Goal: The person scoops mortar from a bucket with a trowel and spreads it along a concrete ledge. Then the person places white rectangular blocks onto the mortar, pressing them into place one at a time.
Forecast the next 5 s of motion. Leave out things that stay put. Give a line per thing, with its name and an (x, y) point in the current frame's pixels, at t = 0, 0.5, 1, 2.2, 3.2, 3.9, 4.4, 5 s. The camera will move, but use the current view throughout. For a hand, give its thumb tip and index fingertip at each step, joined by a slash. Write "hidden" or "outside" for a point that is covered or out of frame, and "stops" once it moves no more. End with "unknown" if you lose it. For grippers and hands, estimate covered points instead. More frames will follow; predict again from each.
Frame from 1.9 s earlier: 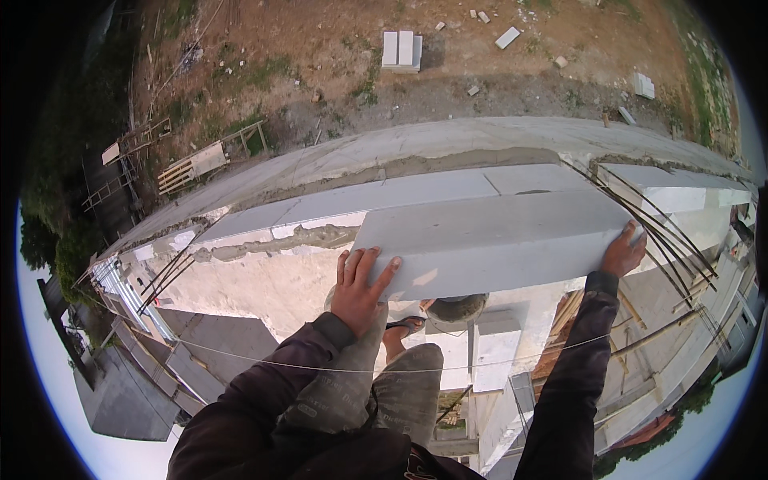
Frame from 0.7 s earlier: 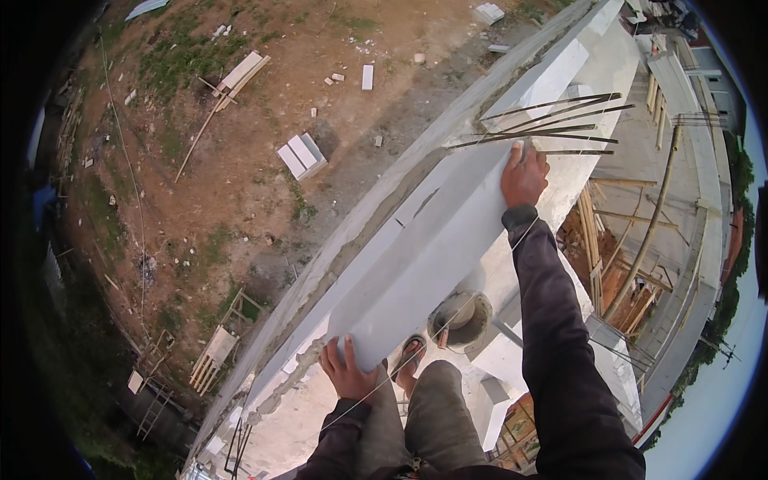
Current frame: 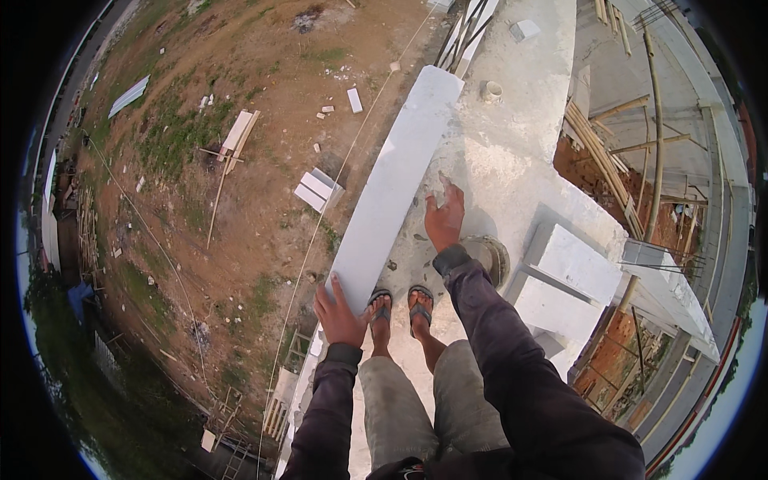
white rectangular block: (394, 186) (395, 182) (393, 189) (380, 209) (379, 212) (383, 211) (390, 192) (388, 169)
left hand: (366, 310)/(331, 275) (360, 305)/(330, 264) (364, 307)/(336, 263) (381, 306)/(349, 262) (375, 304)/(346, 263) (380, 308)/(347, 266) (370, 307)/(337, 266) (350, 310)/(308, 271)
right hand: (430, 196)/(444, 177) (359, 187)/(410, 162) (365, 187)/(413, 160) (382, 178)/(419, 150) (383, 177)/(419, 152) (374, 182)/(412, 155) (364, 186)/(401, 159) (370, 199)/(398, 174)

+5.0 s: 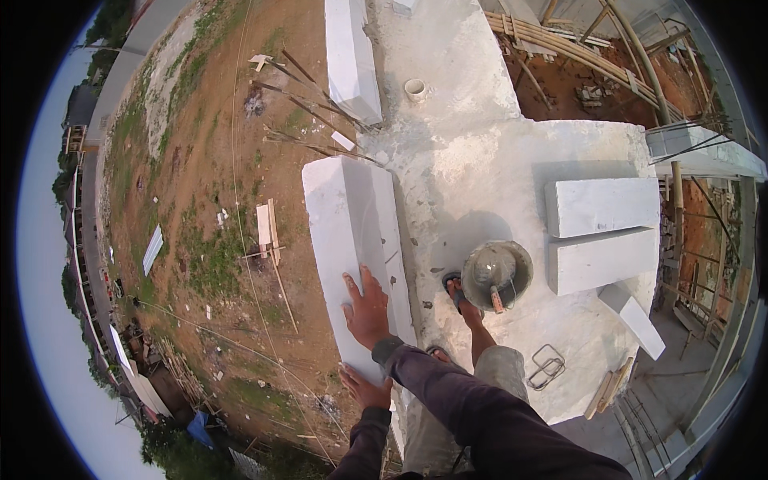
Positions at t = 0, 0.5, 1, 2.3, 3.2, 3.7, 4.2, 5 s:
white rectangular block: (352, 258) (345, 241) (343, 241) (371, 293) (360, 281) (357, 277) (354, 263) (352, 269)
left hand: (390, 378)/(342, 365) (380, 316)/(325, 296) (375, 319)/(325, 294) (410, 375)/(364, 362) (405, 377)/(358, 366) (397, 377)/(351, 369) (392, 364)/(349, 350) (383, 359)/(340, 348)
right hand: (343, 304)/(352, 271) (367, 200)/(379, 201) (371, 204)/(379, 204) (371, 246)/(391, 232) (311, 340)/(321, 340) (318, 343)/(326, 343) (281, 268)/(296, 271) (472, 314)/(476, 311)

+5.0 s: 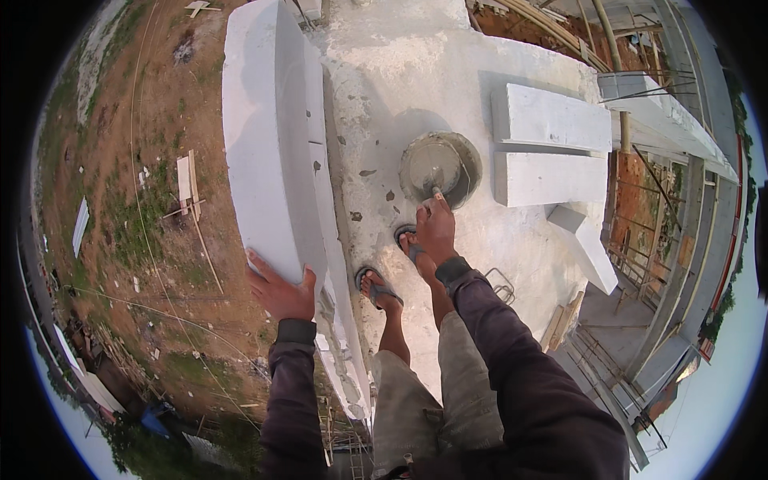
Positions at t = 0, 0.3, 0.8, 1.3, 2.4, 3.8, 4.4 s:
white rectangular block: (266, 138) (271, 182) (285, 223) (273, 248) stops
trowel with orange handle: (437, 191) (440, 181) (443, 179) (468, 213) (344, 239) (453, 199) (436, 192)
left hand: (305, 268)/(248, 251) (299, 270)/(241, 251) (298, 266)/(241, 248) (373, 351)/(341, 346) (447, 406)/(433, 406) (404, 403)/(393, 400) (491, 215)/(475, 210)
right hand: (417, 206)/(421, 204) (430, 195)/(441, 192) (444, 193)/(451, 188) (474, 226)/(477, 221) (360, 243)/(367, 240) (452, 209)/(454, 212) (581, 190)/(585, 192)

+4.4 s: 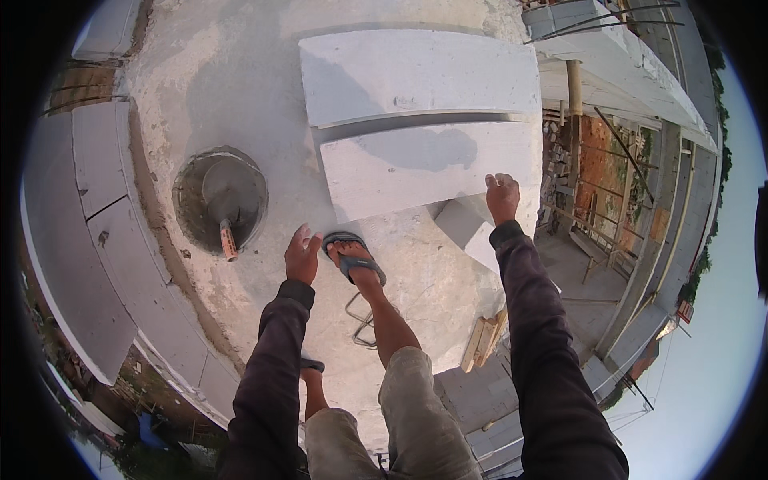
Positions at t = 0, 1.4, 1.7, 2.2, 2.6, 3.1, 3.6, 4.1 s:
white rectangular block: (422, 166) (420, 193) (406, 193) (297, 367) (240, 468) (202, 453) (193, 432) (192, 433)
left hand: (318, 238)/(305, 229) (367, 248)/(370, 200) (346, 236)/(357, 195) (283, 420)/(272, 400) outside (253, 470)/(229, 469) (246, 455)/(221, 452) (250, 456)/(225, 456)
right hand: (485, 177)/(495, 177) (511, 183)/(507, 147) (510, 170)/(495, 139) (434, 292)/(387, 266) (253, 437)/(205, 430) (164, 423)/(149, 423) (148, 394)/(136, 395) (155, 400)/(143, 401)

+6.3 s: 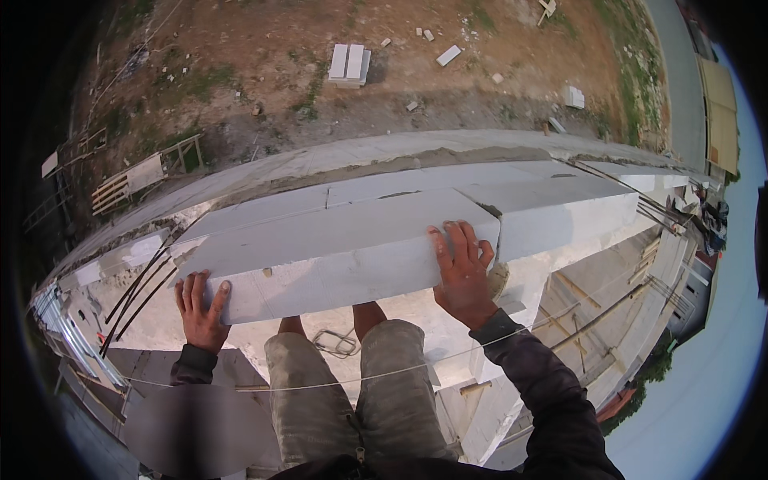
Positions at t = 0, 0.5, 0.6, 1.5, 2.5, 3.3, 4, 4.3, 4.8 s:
white rectangular block: (336, 258) (332, 254) (327, 255) (330, 243) (343, 215) (346, 222) (346, 236) (338, 238) (325, 250)
left hand: (221, 306)/(227, 282) (223, 307)/(224, 276) (221, 306)/(221, 274) (225, 300)/(219, 266) (276, 273)/(295, 217) (284, 280)/(301, 225) (297, 296)/(309, 245) (305, 301)/(316, 248) (214, 313)/(196, 261)
right hand: (451, 271)/(433, 227) (456, 264)/(443, 221) (453, 263)/(445, 221) (446, 268)/(449, 227) (415, 220)/(442, 234) (418, 228)/(441, 231) (479, 224)/(467, 247) (493, 220)/(477, 240) (509, 217)/(489, 234)

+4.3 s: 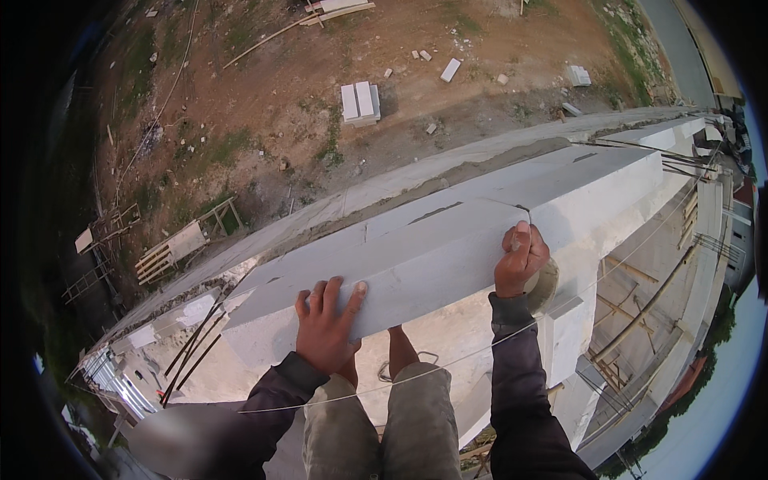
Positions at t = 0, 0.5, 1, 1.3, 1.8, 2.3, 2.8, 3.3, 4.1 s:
white rectangular block: (384, 274) (374, 288) (377, 291) (375, 286) (372, 275) stops
left hand: (361, 338)/(362, 286) (273, 361)/(250, 315) (268, 359)/(248, 315) (271, 356)/(250, 314) (283, 356)/(231, 325) (290, 358)/(241, 334) (283, 405)/(266, 377) (263, 409)/(260, 385) (254, 378)/(245, 353)
right hand: (524, 224)/(513, 248) (538, 217)/(524, 238) (522, 241)/(511, 264) (499, 244)/(495, 267) (392, 406)/(397, 408) (395, 388)/(396, 393) (393, 378)/(399, 376) (354, 381)/(365, 380) (357, 384)/(367, 384)

